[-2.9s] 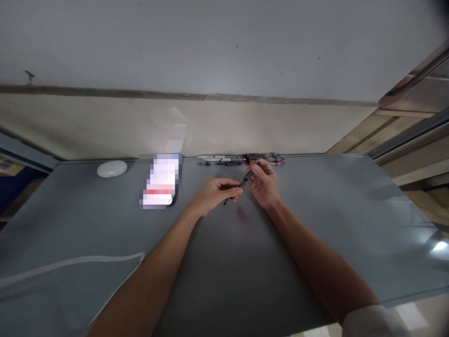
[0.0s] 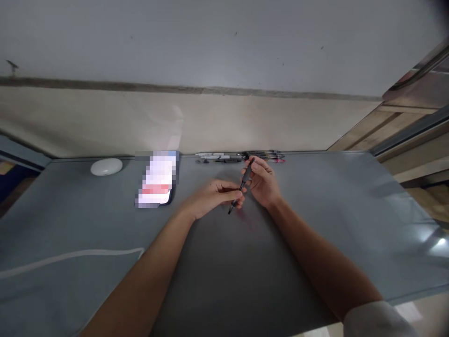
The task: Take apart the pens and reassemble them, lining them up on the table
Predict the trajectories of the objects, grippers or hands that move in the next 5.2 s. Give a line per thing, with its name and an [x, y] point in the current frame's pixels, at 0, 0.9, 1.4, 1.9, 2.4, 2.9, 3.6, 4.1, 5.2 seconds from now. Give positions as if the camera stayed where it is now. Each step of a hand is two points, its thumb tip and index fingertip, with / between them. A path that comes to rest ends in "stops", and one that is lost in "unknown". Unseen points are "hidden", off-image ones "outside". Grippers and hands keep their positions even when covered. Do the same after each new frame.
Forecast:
gray pen grip barrel: [248, 172] [245, 174] [245, 171] [245, 170] [246, 173] [246, 172] [257, 150] [232, 162] [234, 166]
clear pen body with black clicker: [234, 202] [231, 201] [229, 198] [230, 198] [229, 201] [228, 204] [224, 204] [219, 195] [216, 193]
black ink refill: hidden hidden hidden hidden hidden hidden [235, 178] [220, 172] [222, 173]
left hand: [243, 194]/[246, 198] [241, 194]/[242, 194] [240, 192]/[241, 193] [240, 191]/[241, 189] [239, 192]/[240, 192] [239, 194]/[241, 193] [230, 190]/[235, 185] [220, 183]/[223, 177] [223, 180]/[225, 174]
right hand: [252, 166]/[251, 160] [250, 165]/[254, 161] [251, 165]/[254, 160] [250, 164]/[253, 160] [252, 166]/[253, 161] [251, 165]/[252, 160] [263, 143]/[263, 140] [231, 165]/[223, 163] [234, 167]/[230, 163]

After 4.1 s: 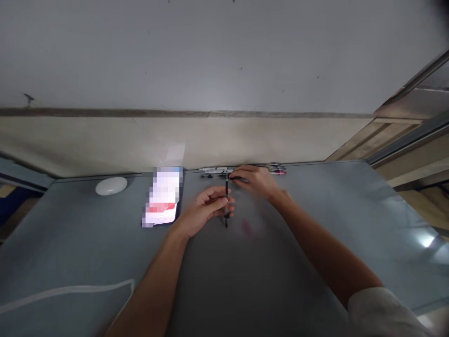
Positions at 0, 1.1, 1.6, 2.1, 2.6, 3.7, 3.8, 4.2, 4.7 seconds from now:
gray pen grip barrel: [237, 178] [240, 181] [234, 186] [232, 192] [232, 179] [238, 176] stops
clear pen body with black clicker: [227, 213] [224, 210] [226, 218] [220, 215] [218, 214] [220, 213] [222, 212] [232, 222] [231, 221]
black ink refill: [227, 189] [228, 189] [237, 196] [222, 190] [220, 188] [225, 188] [230, 189] [244, 202] [249, 201]
left hand: [227, 200]/[229, 193] [230, 197]/[231, 190] [236, 206]/[237, 198] [223, 200]/[225, 192] [221, 199]/[223, 191] [227, 199]/[227, 192] [230, 200]/[230, 193] [243, 210]/[244, 201] [242, 211]/[244, 210]
right hand: [236, 180]/[228, 179] [239, 183]/[235, 178] [247, 188]/[249, 182] [239, 194]/[232, 192] [239, 179]/[232, 180] [240, 181]/[235, 176] [242, 185]/[240, 178] [250, 195]/[252, 188] [256, 195]/[261, 188]

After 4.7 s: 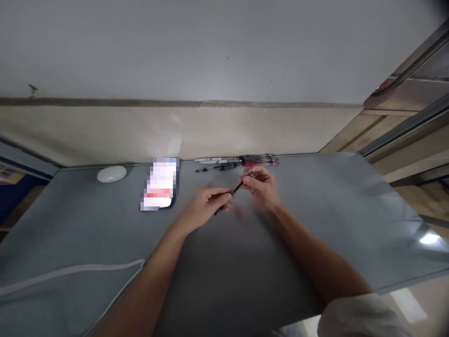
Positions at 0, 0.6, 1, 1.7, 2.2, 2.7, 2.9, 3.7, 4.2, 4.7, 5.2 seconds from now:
clear pen body with black clicker: [222, 205] [213, 201] [218, 191] [222, 194] [218, 190] [217, 191] [218, 190] [220, 191] [220, 191] [217, 188] [216, 187]
black ink refill: [238, 186] [247, 185] [249, 188] [247, 187] [247, 187] [247, 188] [245, 187] [242, 188] stops
left hand: [231, 196]/[235, 196] [216, 190]/[218, 182] [217, 185]/[217, 174] [221, 189]/[221, 178] [216, 184]/[214, 174] [216, 183]/[215, 175] [215, 183]/[214, 173] [222, 185]/[220, 174] [221, 185]/[219, 174] [216, 183]/[213, 173] [217, 183]/[212, 172]
right hand: [244, 180]/[249, 175] [253, 169]/[255, 165] [250, 176]/[249, 171] [250, 175]/[252, 172] [249, 175]/[250, 171] [249, 175]/[250, 172] [249, 175]/[250, 170] [247, 175]/[244, 170] [248, 175]/[245, 170] [248, 177]/[246, 172] [247, 178]/[246, 174]

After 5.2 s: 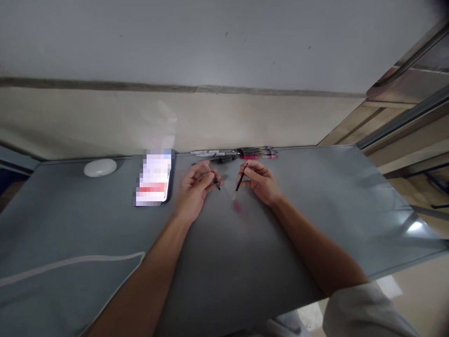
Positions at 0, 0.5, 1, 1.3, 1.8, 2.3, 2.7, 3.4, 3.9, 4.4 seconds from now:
black ink refill: [240, 181] [240, 180] [243, 179] [243, 177] [242, 177] [241, 179] [239, 180] [247, 157] [234, 173] [231, 175]
left hand: [215, 176]/[210, 165] [214, 175]/[210, 164] [215, 176]/[211, 164] [215, 176]/[213, 163] [213, 175]/[213, 165] [215, 176]/[211, 166] [219, 179]/[217, 168] [228, 186]/[231, 176] stops
right hand: [246, 171]/[245, 166] [247, 169]/[245, 166] [248, 165]/[246, 160] [249, 165]/[248, 159] [248, 165]/[249, 162] [246, 168]/[247, 165] [244, 170]/[245, 166] [261, 148]/[261, 145] [243, 164]/[247, 160] [237, 166]/[241, 163]

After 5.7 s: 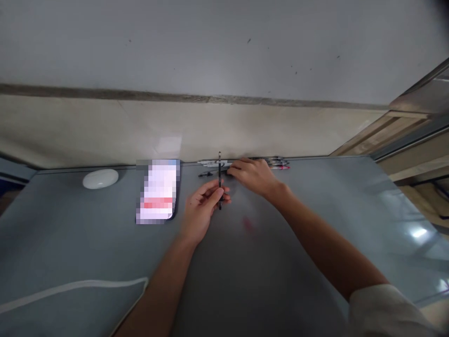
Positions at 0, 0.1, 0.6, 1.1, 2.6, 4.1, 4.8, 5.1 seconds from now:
gray pen grip barrel: [232, 169] [232, 169] [230, 173] [237, 174] [260, 166] [260, 167] [245, 174] [246, 175]
clear pen body with black clicker: [220, 197] [220, 198] [219, 197] [220, 198] [228, 187] [223, 192] [226, 188] [226, 188]
black ink refill: [220, 172] [220, 173] [219, 173] [219, 172] [241, 176] [242, 181] hidden hidden
left hand: [223, 191]/[223, 183] [223, 191]/[224, 183] [223, 191]/[224, 183] [223, 192]/[224, 183] [235, 192]/[241, 180] [233, 194]/[242, 184] [236, 192]/[237, 199] [237, 191]/[240, 192]
right hand: [237, 173]/[232, 175] [237, 173]/[232, 175] [237, 177]/[232, 177] [236, 177]/[230, 173] [268, 163]/[272, 158] [266, 165]/[273, 160] [251, 172]/[256, 167] [254, 170]/[260, 168]

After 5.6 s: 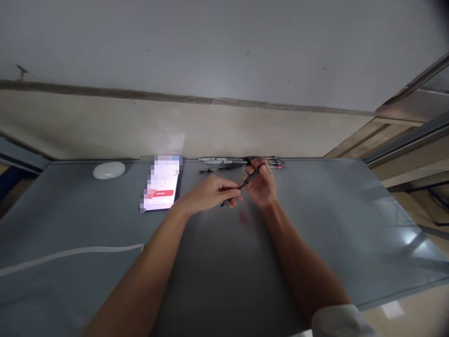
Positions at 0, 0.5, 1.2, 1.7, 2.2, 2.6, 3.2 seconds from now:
gray pen grip barrel: [253, 175] [247, 171] [243, 175] [245, 175] [243, 173] [247, 176] [247, 172]
clear pen body with black clicker: [230, 197] [226, 184] [226, 185] [227, 193] [224, 182] [228, 195] [226, 183]
left hand: [240, 193]/[242, 201] [237, 186]/[236, 192] [238, 188]/[238, 191] [236, 187]/[236, 198] [237, 185]/[237, 188] [238, 188]/[239, 198] [236, 184]/[238, 188]
right hand: [260, 168]/[262, 164] [254, 166]/[258, 163] [250, 167]/[256, 165] [251, 169]/[254, 165] [250, 166]/[256, 165] stops

